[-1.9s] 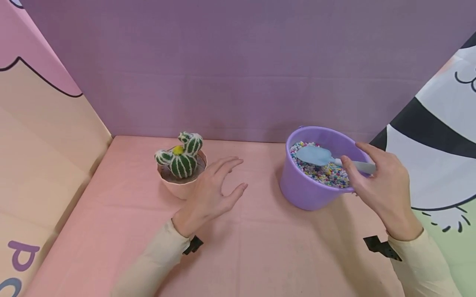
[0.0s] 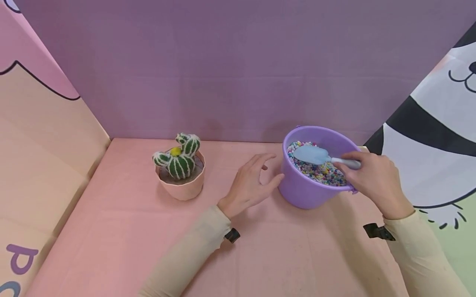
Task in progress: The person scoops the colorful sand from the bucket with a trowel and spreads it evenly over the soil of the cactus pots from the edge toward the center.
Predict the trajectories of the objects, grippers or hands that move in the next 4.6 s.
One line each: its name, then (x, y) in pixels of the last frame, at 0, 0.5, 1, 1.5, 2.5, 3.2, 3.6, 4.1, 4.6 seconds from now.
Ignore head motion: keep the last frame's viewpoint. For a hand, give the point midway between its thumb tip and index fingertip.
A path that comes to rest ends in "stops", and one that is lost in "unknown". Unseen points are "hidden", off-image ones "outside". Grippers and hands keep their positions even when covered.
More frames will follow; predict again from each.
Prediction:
light blue plastic trowel: (325, 158) (327, 157) (339, 162) (352, 164) (325, 162) (323, 161) (328, 161) (332, 158) (336, 158)
left hand: (286, 164) (293, 162) (298, 161) (305, 162) stops
right hand: (344, 161) (347, 161) (360, 164) (376, 168) (342, 163) (338, 164) (344, 164) (352, 163) (358, 163)

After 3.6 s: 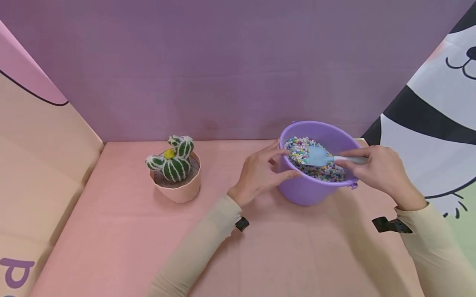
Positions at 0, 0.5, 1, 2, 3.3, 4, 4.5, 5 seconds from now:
light blue plastic trowel: (326, 157) (330, 154) (334, 153) (332, 152) (319, 152) (307, 152) (300, 154) (293, 158)
left hand: (302, 164) (302, 163) (302, 162) (292, 157) (268, 156) (260, 157) (256, 159) (253, 165)
right hand: (342, 159) (350, 158) (357, 157) (355, 157) (339, 156) (328, 155) (321, 157) (314, 161)

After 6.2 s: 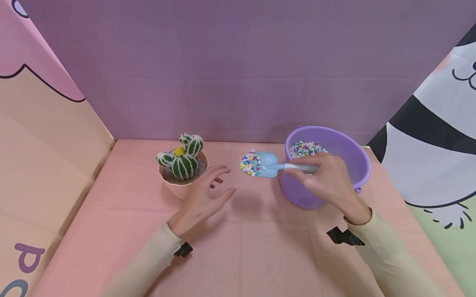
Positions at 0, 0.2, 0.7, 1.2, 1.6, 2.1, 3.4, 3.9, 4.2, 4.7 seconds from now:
light blue plastic trowel: (274, 166) (272, 166) (263, 168) (250, 169) (245, 166) (236, 164) (223, 160) (222, 159) stops
left hand: (242, 179) (238, 182) (220, 181) (196, 183) (175, 182) (176, 175) (178, 171) stops
right hand: (294, 166) (292, 166) (284, 169) (272, 169) (265, 166) (255, 163) (242, 159) stops

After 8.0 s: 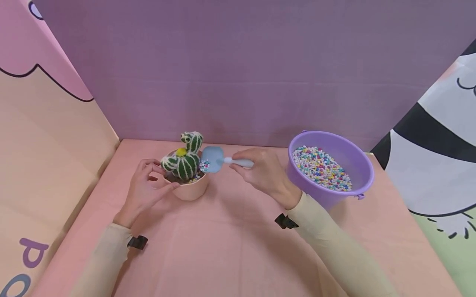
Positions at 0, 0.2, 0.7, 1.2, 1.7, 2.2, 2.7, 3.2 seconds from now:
light blue plastic trowel: (220, 159) (221, 159) (220, 158) (220, 158) (224, 167) (245, 154) (273, 149) (290, 149)
left hand: (183, 179) (181, 179) (181, 180) (182, 182) (182, 182) (176, 169) (179, 161) (199, 164)
right hand: (241, 162) (242, 163) (239, 164) (240, 164) (247, 169) (264, 160) (291, 156) (309, 156)

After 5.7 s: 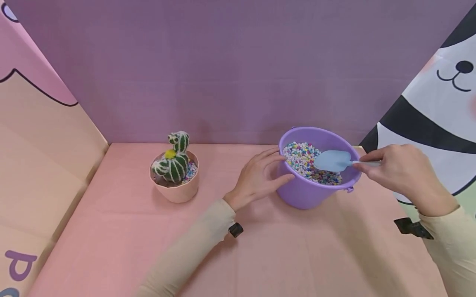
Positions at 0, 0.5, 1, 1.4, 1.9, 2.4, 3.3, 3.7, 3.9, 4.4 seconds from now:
light blue plastic trowel: (346, 163) (325, 167) (317, 162) (326, 158) (329, 158) (330, 158) (324, 155) (320, 155) (313, 153) (299, 154)
left hand: (297, 167) (298, 166) (298, 167) (298, 167) (298, 166) (298, 165) (285, 163) (272, 166) (263, 168) (241, 175)
right hand: (360, 164) (337, 169) (330, 164) (343, 163) (347, 165) (349, 165) (343, 162) (338, 162) (332, 160) (318, 160)

